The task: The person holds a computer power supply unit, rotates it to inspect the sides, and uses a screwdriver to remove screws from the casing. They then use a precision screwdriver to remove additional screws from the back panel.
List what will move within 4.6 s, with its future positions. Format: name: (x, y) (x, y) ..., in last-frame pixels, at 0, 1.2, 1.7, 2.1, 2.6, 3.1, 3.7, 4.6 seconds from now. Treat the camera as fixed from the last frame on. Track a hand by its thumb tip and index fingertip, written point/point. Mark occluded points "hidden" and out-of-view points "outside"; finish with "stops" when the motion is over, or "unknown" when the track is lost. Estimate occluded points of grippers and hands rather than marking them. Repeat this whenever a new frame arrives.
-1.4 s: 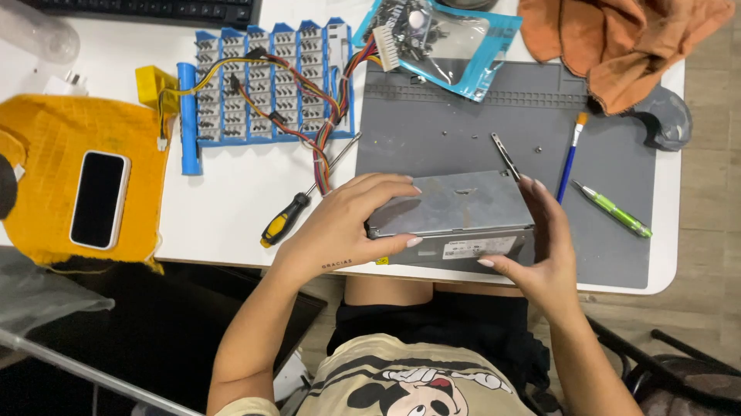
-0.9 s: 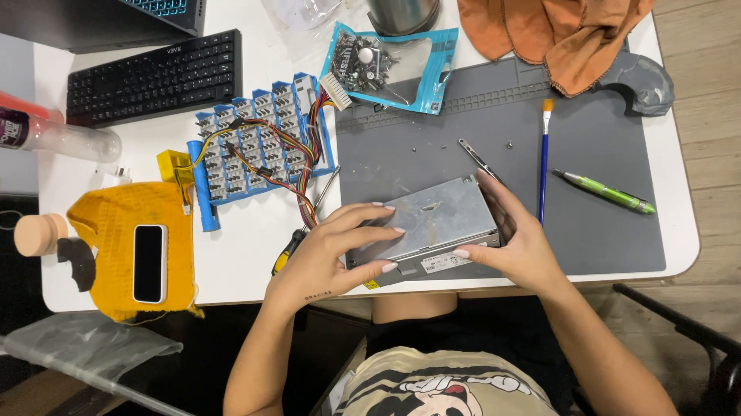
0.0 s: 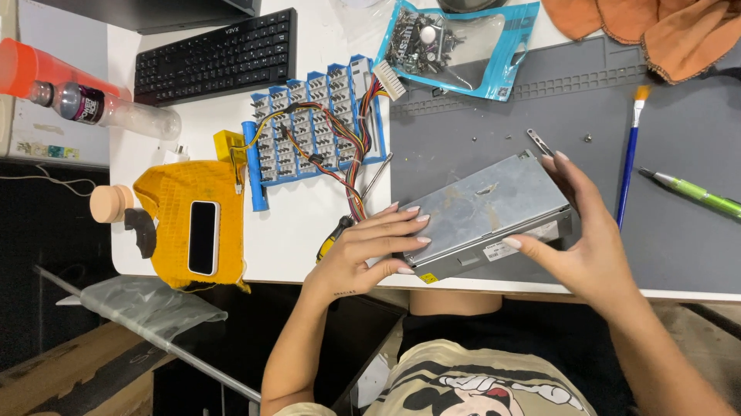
grey metal power supply unit with cables: (484, 220) (478, 212) (480, 213) (486, 213) (499, 218) (495, 225) (496, 223) (489, 237)
left hand: (412, 269)/(425, 241) (407, 256)/(413, 214) (428, 262)/(432, 185) (441, 258)/(425, 196) (444, 269)/(446, 220) (444, 280)/(441, 210) (439, 281)/(436, 209) (434, 294)/(426, 215)
right hand: (511, 242)/(557, 157) (474, 250)/(574, 183) (477, 250)/(579, 166) (481, 254)/(513, 206) (484, 238)/(478, 223) (486, 255)/(480, 232) (483, 256)/(482, 229) (480, 264)/(481, 224)

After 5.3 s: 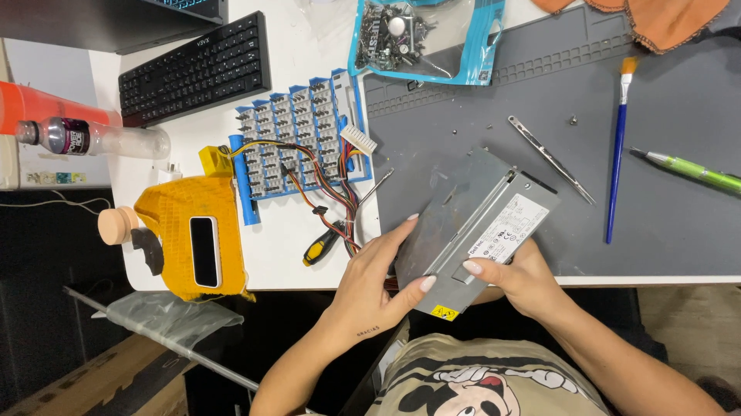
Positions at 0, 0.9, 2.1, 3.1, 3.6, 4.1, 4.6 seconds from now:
grey metal power supply unit with cables: (475, 233) (482, 244) (493, 248) (486, 244) (474, 238) (475, 238) (482, 241)
left hand: (430, 281)/(417, 216) (433, 297)/(430, 246) (447, 288)/(450, 240) (443, 282)/(445, 234) (432, 279)/(432, 230) (429, 275)/(431, 226) (452, 269)/(445, 219)
right hand: (465, 260)/(468, 218) (468, 291)/(467, 244) (505, 250)/(503, 233) (482, 269)/(478, 234) (462, 285)/(461, 226) (461, 284)/(462, 224) (473, 289)/(476, 228)

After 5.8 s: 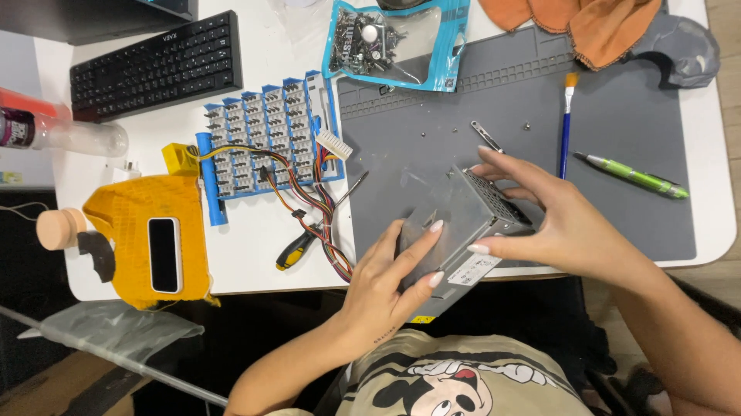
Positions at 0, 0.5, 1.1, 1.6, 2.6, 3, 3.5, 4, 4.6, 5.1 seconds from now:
grey metal power supply unit with cables: (461, 237) (442, 212) (428, 199) (454, 206) (454, 213) stops
metal tweezers: (486, 138) (496, 154) (503, 167) (569, 187) (471, 312) (470, 315) (468, 308) (462, 304) (458, 301) (457, 297)
left hand: (433, 274)/(436, 229) (422, 230)/(431, 175) (443, 222)/(416, 179) (484, 269)/(430, 199) (445, 302)/(428, 244) (449, 298)/(428, 249) (451, 290)/(441, 257) (449, 290)/(450, 262) stops
right hand: (480, 249)/(480, 151) (475, 203)/(476, 138) (520, 188)/(536, 175) (600, 207)/(618, 215) (511, 338)/(495, 347) (511, 342)/(497, 357) (495, 336)/(508, 344) (473, 315)/(462, 321) (468, 303)/(462, 323) (455, 290)/(448, 306)

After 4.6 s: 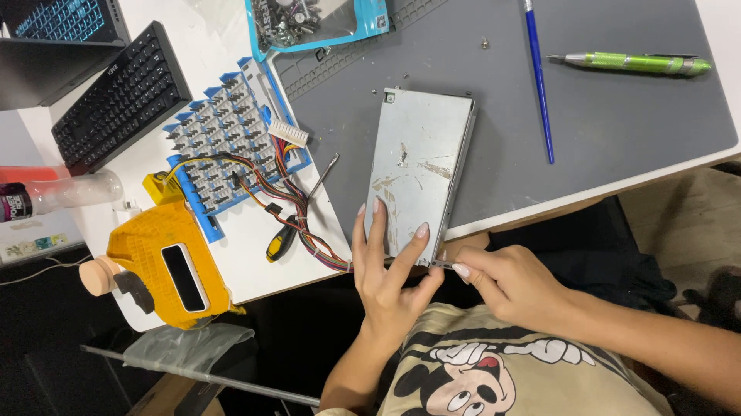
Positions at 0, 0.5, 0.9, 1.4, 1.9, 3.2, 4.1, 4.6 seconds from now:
metal tweezers: (446, 266) (441, 263) (443, 268) (437, 266) (434, 263) (428, 266) (435, 271) (429, 268)
left hand: (433, 256)/(428, 229) (432, 254)/(426, 228) (433, 256)/(429, 230) (432, 253)/(428, 230) (431, 260)/(426, 233) (425, 260)/(425, 235) (442, 269)/(431, 240) (445, 248)/(429, 234)
right hand: (465, 263)/(465, 284) (448, 252)/(445, 270) (468, 268)/(461, 290) (462, 263)/(443, 268) (448, 254)/(440, 268) (442, 255)/(448, 280) (451, 260)/(455, 293) (442, 262)/(449, 284)

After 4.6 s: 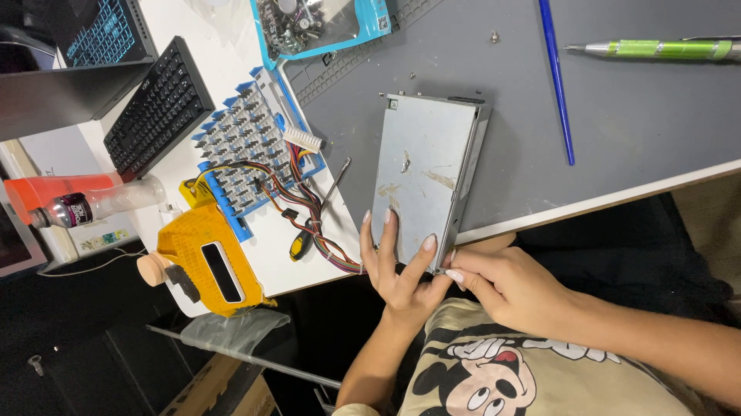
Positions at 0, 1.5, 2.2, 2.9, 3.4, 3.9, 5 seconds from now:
metal tweezers: (441, 272) (435, 264) (435, 264) (436, 264) hidden hidden (527, 90)
left hand: (457, 253)/(437, 241) (453, 235)/(388, 219) (464, 243)/(388, 214) (450, 238)/(392, 221) (463, 266)/(400, 219) (454, 268)/(427, 237) (439, 254)/(386, 200)
right hand: (454, 266)/(462, 288) (453, 271)/(457, 294) (452, 264)/(451, 281) (465, 273)/(454, 255) (448, 264)/(444, 267) (443, 265)/(444, 266) (529, 143)/(538, 75)

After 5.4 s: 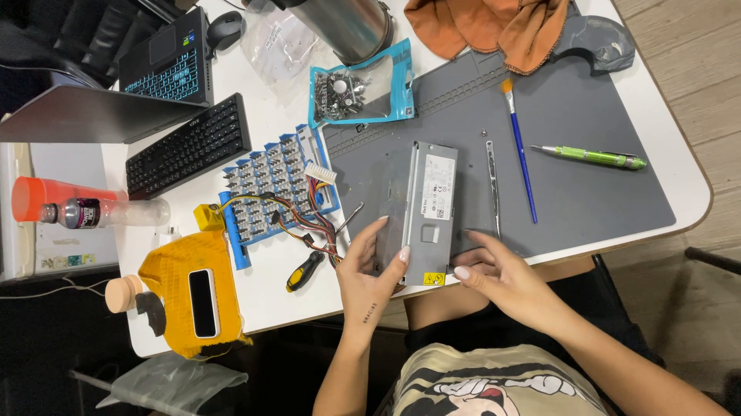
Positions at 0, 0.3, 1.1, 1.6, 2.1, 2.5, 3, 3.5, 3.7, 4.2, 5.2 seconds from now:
grey metal power supply unit with cables: (419, 214) (412, 215) (375, 212) (365, 211) (365, 213) (360, 217) (353, 219) (354, 217) stops
left hand: (410, 252)/(386, 218) (398, 258)/(385, 222) (351, 268)/(352, 233) (343, 270)/(338, 252) (342, 269)/(339, 258) (336, 268)/(334, 255) (331, 276)/(337, 253) (327, 275)/(332, 254) (329, 275)/(334, 254) (330, 273)/(335, 254) (335, 267)/(339, 241)
right hand: (459, 271)/(469, 234) (428, 257)/(439, 198) (389, 279)/(371, 237) (388, 284)/(381, 250) (397, 286)/(388, 250) (399, 283)/(393, 246) (390, 281)/(382, 244) (387, 284)/(377, 250) (385, 283)/(373, 251) (388, 287)/(375, 249) (396, 292)/(380, 248)

